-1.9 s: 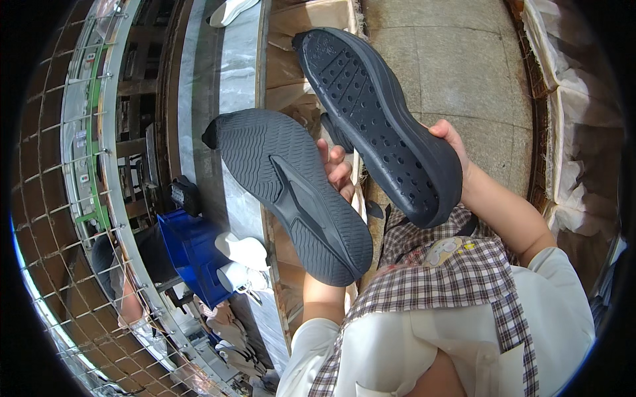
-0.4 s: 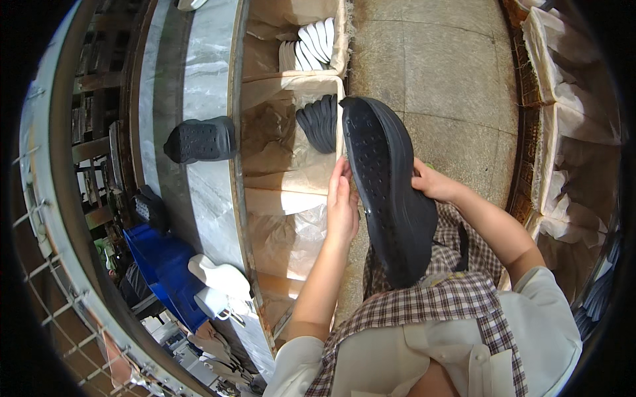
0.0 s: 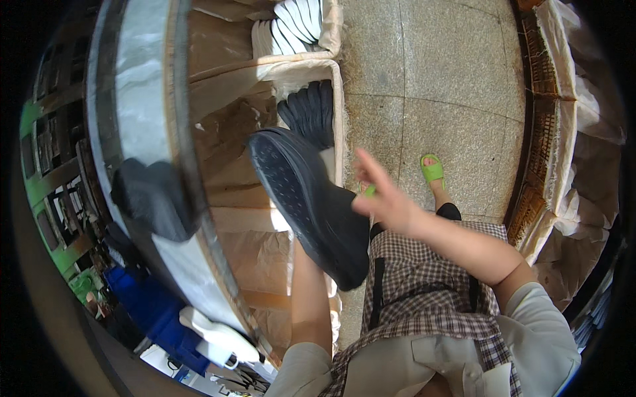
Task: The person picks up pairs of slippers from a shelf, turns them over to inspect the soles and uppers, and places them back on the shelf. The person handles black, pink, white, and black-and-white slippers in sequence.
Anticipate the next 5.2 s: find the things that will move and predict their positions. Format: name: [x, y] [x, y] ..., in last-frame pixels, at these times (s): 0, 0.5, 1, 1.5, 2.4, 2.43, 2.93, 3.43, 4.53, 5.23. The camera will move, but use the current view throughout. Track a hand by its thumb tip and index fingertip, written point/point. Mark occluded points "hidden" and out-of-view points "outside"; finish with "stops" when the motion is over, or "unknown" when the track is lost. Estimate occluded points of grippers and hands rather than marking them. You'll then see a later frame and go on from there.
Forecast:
black slipper sole: [323, 198] [248, 146] [278, 132] [279, 132] hidden hidden hidden hidden hidden hidden
black slipper sole: [306, 206] [260, 149] [287, 133] [290, 129] hidden hidden hidden hidden hidden hidden
black slipper sole: hidden hidden hidden hidden [122, 254] [122, 254] [184, 329] [316, 396] [381, 330] [338, 383]
black slipper sole: hidden hidden hidden hidden [132, 239] [132, 239] [192, 281] [351, 324] [423, 256] [401, 274]
left hand: [293, 188]/[309, 171] [240, 134]/[219, 139] [281, 130]/[268, 131] [282, 140]/[266, 146] [135, 271]/[138, 260] [137, 268]/[140, 258] [232, 362]/[218, 338] [315, 389]/[294, 329] [371, 302]/[379, 246] [346, 340]/[330, 283]
right hand: [353, 207]/[361, 153] [276, 152]/[273, 143] [303, 146]/[301, 141] [327, 139]/[325, 130] [478, 221]/[478, 214] [474, 221]/[473, 213] [297, 292]/[273, 262] [385, 385]/[308, 340] [480, 318]/[433, 289] [487, 356]/[467, 363]

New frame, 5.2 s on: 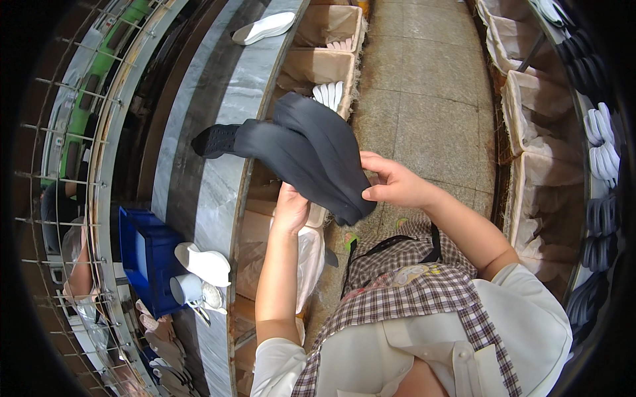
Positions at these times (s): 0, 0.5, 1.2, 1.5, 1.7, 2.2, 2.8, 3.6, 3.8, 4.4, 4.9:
black slipper sole: [296, 171] [291, 188] [222, 242] [221, 262] [235, 261] [302, 208] [277, 175] [285, 182] [285, 182] hidden hidden
black slipper sole: [326, 151] [316, 168] [257, 166] [231, 176] [228, 176] [212, 197] stops
left hand: [303, 178]/[304, 160] [297, 177]/[307, 163] [218, 237]/[224, 208] [217, 259]/[221, 235] [237, 254]/[239, 236] [294, 216]/[290, 207] [274, 181]/[266, 178] [318, 202]/[312, 188] [336, 255]/[330, 235] [364, 345]/[366, 337] [354, 368]/[360, 362]
right hand: [366, 190]/[343, 164] [346, 210]/[334, 168] [284, 145]/[262, 164] [245, 153]/[237, 172] [255, 158]/[247, 173] [367, 192]/[366, 196] [443, 281]/[443, 283] [425, 255]/[424, 255] [426, 242]/[426, 244] [368, 252]/[369, 251] [234, 325]/[232, 325]

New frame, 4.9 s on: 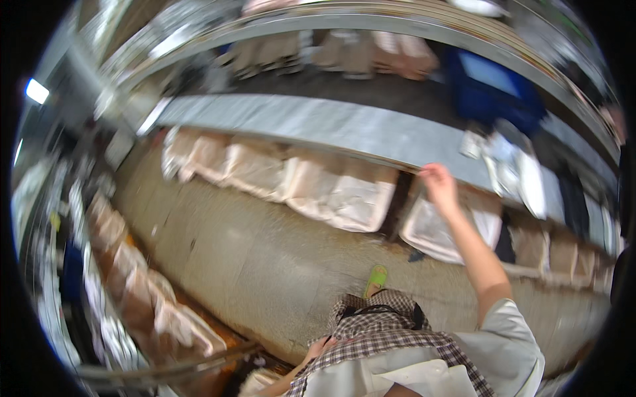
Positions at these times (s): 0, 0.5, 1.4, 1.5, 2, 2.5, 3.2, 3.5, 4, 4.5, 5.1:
pair of pink slipper soles: [415, 60] [427, 68] [417, 105] [395, 108] [310, 147] [265, 209] [272, 235] [236, 268] [191, 302] [158, 285] [118, 244]
single pink slipper sole: [415, 48] [427, 58] [418, 91] [393, 90] [320, 140] [243, 224] [243, 253] [208, 271] [188, 290] [165, 277] [124, 240]
left hand: [334, 338]/[335, 337] [300, 297]/[291, 298] [295, 158]/[297, 148] [309, 153]/[315, 141] [340, 169]/[356, 176] [314, 230]/[320, 251] [315, 243]/[327, 263] [301, 303]/[309, 321] [253, 337]/[259, 350] [213, 330]/[219, 340] [156, 279]/[163, 283]
right hand: [428, 176]/[427, 170] [444, 81]/[443, 77] [455, 130]/[454, 130] [437, 146]/[435, 145] [297, 220]/[349, 211] [289, 240]/[309, 238] [287, 253]/[319, 279] [289, 270]/[313, 301] [238, 310]/[251, 321] [214, 283]/[218, 285] [226, 237]/[234, 241]

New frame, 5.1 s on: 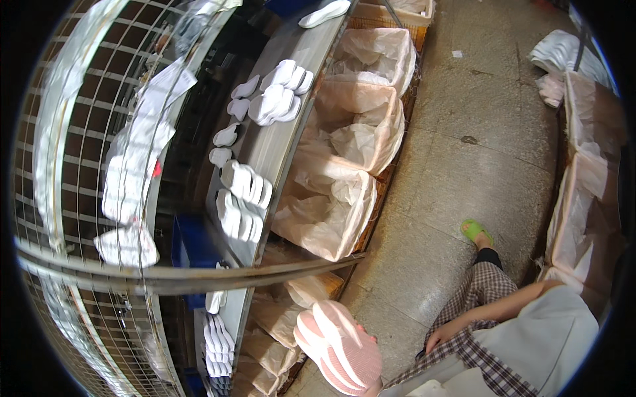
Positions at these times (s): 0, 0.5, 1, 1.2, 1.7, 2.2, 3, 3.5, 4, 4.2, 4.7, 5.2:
pair of pink slipper soles: [326, 352] [358, 198] [355, 172] [349, 183] [345, 228] [337, 276] [325, 373] outside outside outside outside outside
single pink slipper sole: [350, 342] [384, 193] [382, 167] [376, 173] [369, 207] [359, 254] [339, 356] [347, 393] outside outside outside outside
left hand: [333, 341]/[343, 320] [368, 191]/[380, 189] [370, 160]/[377, 161] [364, 166]/[369, 163] [357, 210]/[352, 201] [348, 256]/[338, 248] [325, 353]/[313, 346] [332, 391]/[326, 383] outside outside outside outside
right hand: [432, 353]/[428, 357] [478, 232]/[480, 230] [499, 237]/[501, 236] [506, 230]/[509, 228] [500, 199]/[502, 196] [494, 191]/[495, 187] [479, 224]/[481, 220] [454, 256]/[459, 251] [365, 371]/[362, 364] outside outside outside

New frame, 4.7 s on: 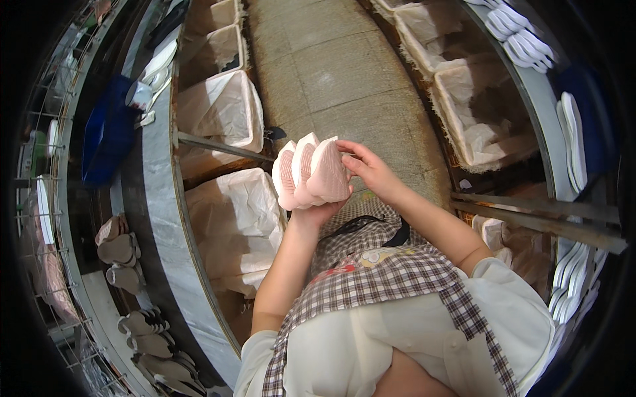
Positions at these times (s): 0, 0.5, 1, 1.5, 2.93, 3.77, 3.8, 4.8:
pair of pink slipper soles: [296, 175] [245, 174] [225, 172] [233, 169] [264, 176] [252, 196] [253, 199] [195, 234]
single pink slipper sole: [330, 173] [282, 164] [265, 148] [265, 136] [264, 119] [271, 146] [273, 149] [225, 151]
left hand: [308, 164]/[328, 157] [248, 160]/[268, 142] [236, 155]/[243, 144] [248, 160]/[246, 146] [263, 176]/[252, 159] [255, 181]/[250, 163] [253, 179]/[250, 162] [178, 241]/[180, 215]
right hand: [344, 158]/[335, 144] [291, 146]/[283, 145] [254, 183]/[259, 145] [271, 182]/[267, 136] [287, 178]/[265, 139] [278, 159]/[255, 122] [277, 156]/[255, 127] [244, 124]/[220, 142]

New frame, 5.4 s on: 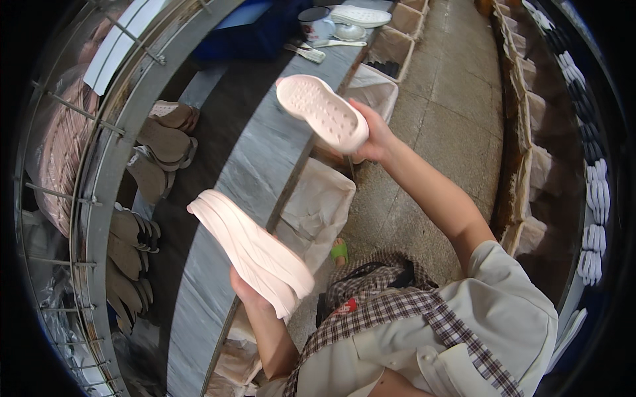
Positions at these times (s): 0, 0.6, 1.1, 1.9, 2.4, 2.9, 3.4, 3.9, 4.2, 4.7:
pair of pink slipper soles: [253, 253] [259, 223] [275, 217] [253, 223] [243, 225] [245, 223] [248, 219] [255, 226] [265, 216] [324, 203]
single pink slipper sole: [322, 112] [302, 74] [302, 74] [302, 74] [302, 74] [302, 74] [309, 69] [319, 49] stops
dark red pen: hidden hidden hidden [370, 78] [329, 66] [334, 43] [353, 68] [368, 48] [382, 91] hidden
left hand: [236, 253]/[250, 230] [242, 228]/[258, 209] [256, 217]/[273, 199] [237, 227]/[251, 210] [229, 232]/[243, 215] [231, 227]/[245, 211] [234, 225]/[247, 209] [242, 231]/[255, 216] [250, 222]/[266, 206] [305, 204]/[325, 186]
right hand: [353, 99]/[328, 106] [370, 278]/[367, 279] [374, 272]/[372, 270] [361, 59]/[367, 83] [315, 68]/[323, 76] [318, 48]/[328, 51] [342, 70]/[347, 64] [357, 45]/[365, 44] [376, 100]/[379, 104] [400, 279]/[397, 277]

